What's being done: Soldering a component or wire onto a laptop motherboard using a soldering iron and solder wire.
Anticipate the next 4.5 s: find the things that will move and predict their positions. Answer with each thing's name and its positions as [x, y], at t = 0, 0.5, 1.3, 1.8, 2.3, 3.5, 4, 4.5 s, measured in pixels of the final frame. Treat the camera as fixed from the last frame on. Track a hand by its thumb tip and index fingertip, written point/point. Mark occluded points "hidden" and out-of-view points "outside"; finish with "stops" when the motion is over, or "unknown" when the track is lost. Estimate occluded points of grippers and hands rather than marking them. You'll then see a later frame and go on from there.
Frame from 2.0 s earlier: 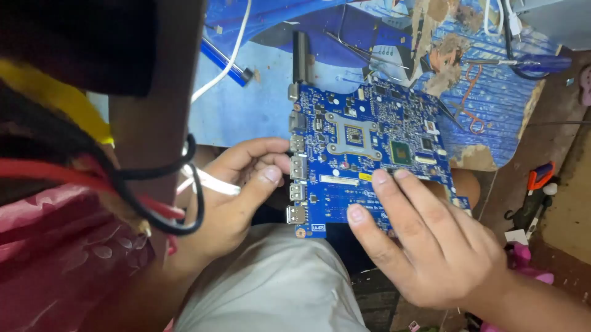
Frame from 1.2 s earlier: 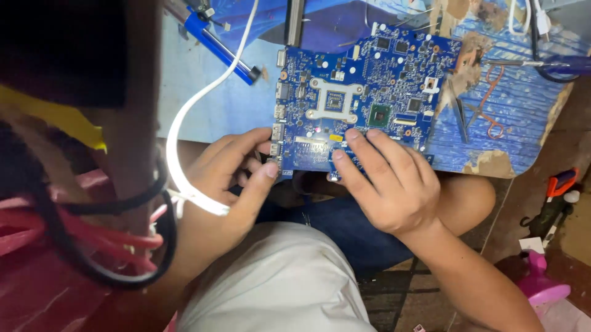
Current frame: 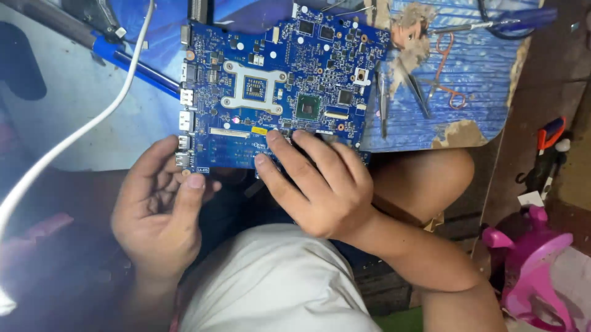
blue laptop motherboard: [280, 97] [306, 90] [306, 105] [303, 102] [377, 144] [315, 90] stops
left hand: [198, 176]/[173, 143] [231, 180]/[218, 149] [236, 172]/[226, 141] [231, 171]/[231, 145] [225, 163]/[229, 144] [238, 175]/[236, 159] stops
right hand: [267, 169]/[260, 159] [295, 171]/[295, 150] [298, 26]/[281, 34] unknown

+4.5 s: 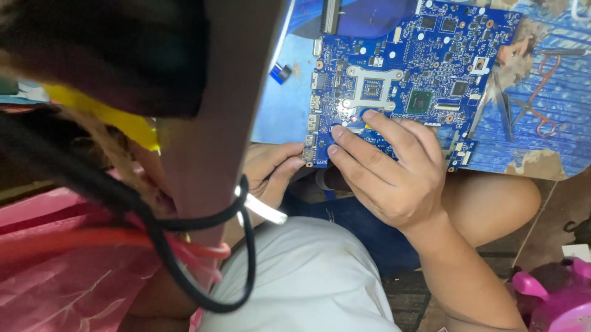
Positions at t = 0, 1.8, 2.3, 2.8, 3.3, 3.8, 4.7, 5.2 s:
blue laptop motherboard: [400, 91] [418, 109] stops
yellow-handled soldering iron: hidden hidden outside [550, 233] [412, 235] [398, 203] [438, 224] [470, 230]
metal tweezers: [507, 115] [507, 115] [507, 115] [507, 115] [512, 116] [544, 133] [549, 197] [561, 276]
left hand: [300, 160]/[305, 146] [320, 246]/[345, 230] [544, 318]/[533, 238] [489, 265]/[505, 225] [389, 263]/[397, 239] [382, 229]/[392, 219] [417, 230]/[418, 249] [447, 248]/[459, 248]
right hand: [339, 156]/[330, 147] outside [485, 277]/[488, 241] [377, 290]/[374, 261] [511, 127]/[527, 111] [544, 142]/[528, 140] [555, 207]/[549, 199] [574, 273]/[579, 266]

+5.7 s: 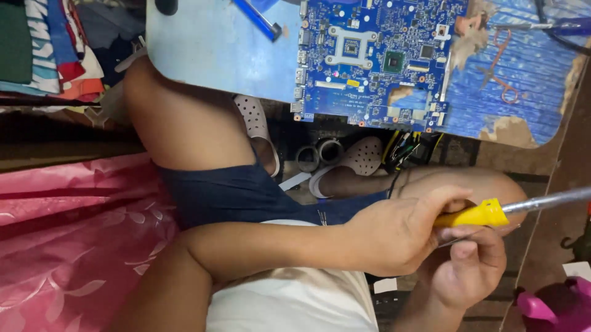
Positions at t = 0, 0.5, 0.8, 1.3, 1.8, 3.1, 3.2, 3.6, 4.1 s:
yellow-handled soldering iron: [497, 212] [446, 181] [424, 175] [530, 203] [421, 172] [393, 173] [392, 174] [387, 176] [385, 178]
metal tweezers: [456, 240] [424, 203] [351, 192] [271, 150] [251, 114] [274, 101] [275, 106] [291, 150] [303, 146]
left hand: [449, 235]/[466, 192] [390, 228]/[403, 204] [336, 209]/[349, 217] [263, 189]/[273, 168] [260, 120]/[247, 91] [285, 115]/[283, 99] [287, 120]/[286, 108] [307, 157]/[302, 154] [311, 157]/[316, 161]
right hand: [467, 248]/[458, 234] [409, 213]/[409, 200] [391, 211]/[387, 193] [442, 217]/[493, 229] [423, 187]/[396, 167] [405, 201]/[398, 170] [406, 198]/[397, 171] [401, 203]/[396, 176] [400, 203]/[395, 180]

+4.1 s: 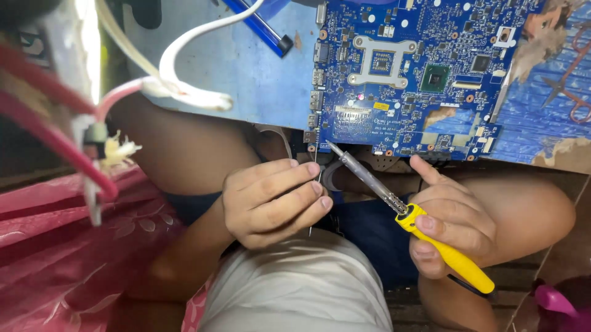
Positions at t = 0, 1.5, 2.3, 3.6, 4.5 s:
right hand: [426, 246]/[423, 222] [422, 239]/[420, 220] [422, 240]/[420, 221] [409, 240]/[397, 228] [411, 238]/[402, 225]

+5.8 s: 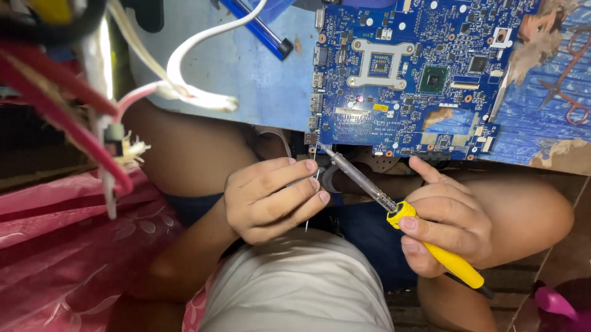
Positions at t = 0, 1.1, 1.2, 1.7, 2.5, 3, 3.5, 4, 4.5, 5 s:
yellow-handled soldering iron: [401, 214] [416, 214] [411, 215] [403, 214] [405, 212] [405, 212] [402, 214] [405, 212] stops
right hand: [410, 239]/[403, 223] [420, 232]/[440, 216] [420, 231]/[439, 217] [409, 232]/[426, 220] [412, 231]/[429, 216] [409, 232]/[426, 215] [405, 234]/[415, 225] [408, 232]/[418, 223] [415, 227]/[422, 214] [414, 231]/[419, 212]

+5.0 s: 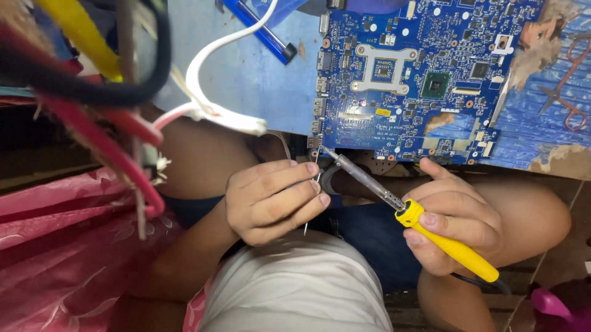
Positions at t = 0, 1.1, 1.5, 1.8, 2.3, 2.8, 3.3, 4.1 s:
left hand: [322, 193]/[326, 198] [323, 191]/[325, 198] [322, 192]/[324, 197] [322, 193]/[324, 198] [320, 194]/[324, 199] [322, 193]/[324, 198] [320, 193]/[324, 198] [309, 198]/[327, 200]
right hand: [416, 233]/[422, 215] [413, 231]/[425, 218] [428, 229]/[437, 221] [421, 229]/[430, 219] [416, 230]/[422, 214] [409, 237]/[413, 231] [429, 239]/[442, 216] [418, 234]/[424, 220]

